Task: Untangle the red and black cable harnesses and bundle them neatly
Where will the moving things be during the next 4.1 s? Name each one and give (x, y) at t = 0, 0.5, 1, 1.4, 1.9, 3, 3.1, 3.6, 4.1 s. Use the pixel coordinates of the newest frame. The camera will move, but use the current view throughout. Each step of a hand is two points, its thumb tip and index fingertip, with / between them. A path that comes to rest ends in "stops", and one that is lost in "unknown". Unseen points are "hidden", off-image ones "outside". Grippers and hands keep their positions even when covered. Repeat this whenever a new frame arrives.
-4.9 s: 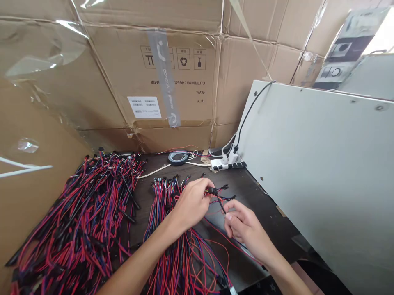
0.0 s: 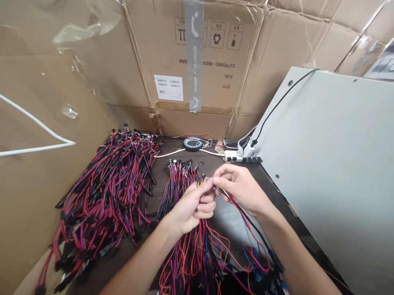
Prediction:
small bunch of red and black cable harnesses: (202, 238) (202, 232) (202, 220) (231, 235) (185, 224) (182, 213) (182, 216) hidden hidden
large bundle of red and black cable harnesses: (183, 234) (183, 234) (183, 234) (183, 234) (183, 234) (179, 218) (180, 220) (214, 217) (219, 170)
single red and black cable harness: (241, 213) (225, 214) (228, 201) hidden hidden hidden hidden hidden hidden
left hand: (213, 178)/(208, 190) (203, 171)/(201, 180) (192, 163)/(197, 166) (225, 152)/(232, 164) (187, 151)/(186, 156) (180, 171)/(180, 176) (182, 171)/(182, 176) (184, 172)/(186, 176) (178, 173)/(186, 157)
right hand: (211, 180)/(217, 180) (208, 187)/(209, 182) (247, 226)/(242, 233) (242, 256)/(214, 217) (170, 209)/(175, 204) (169, 192)/(186, 172) (165, 204)/(182, 173) (196, 198)/(184, 168) (195, 174)/(183, 165)

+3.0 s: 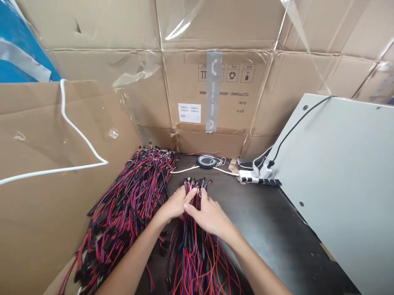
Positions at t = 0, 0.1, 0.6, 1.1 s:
large bundle of red and black cable harnesses: (194, 239) (195, 242) (231, 244) (234, 190)
left hand: (196, 188)/(195, 193) (197, 188)/(197, 193) (200, 189)/(202, 194) (193, 189)/(202, 174)
right hand: (185, 209)/(201, 189) (181, 221)/(197, 190) (210, 219)/(199, 185) (209, 192)/(198, 182)

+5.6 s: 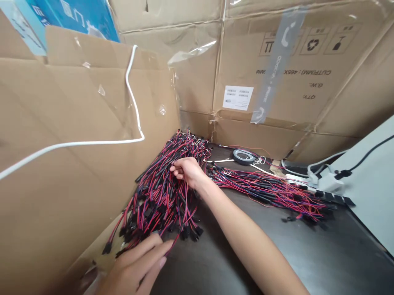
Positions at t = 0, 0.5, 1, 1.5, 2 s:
single red and black cable harness: hidden hidden (205, 177) (206, 180) (205, 160)
left hand: (158, 253)/(173, 243) (145, 214)/(150, 205) (148, 208)/(151, 205) (194, 204)/(191, 196) (190, 210)/(193, 217)
right hand: (175, 163)/(174, 163) (176, 144)/(174, 142) (200, 149)/(200, 144) (208, 156)/(208, 143) (209, 134)/(203, 114)

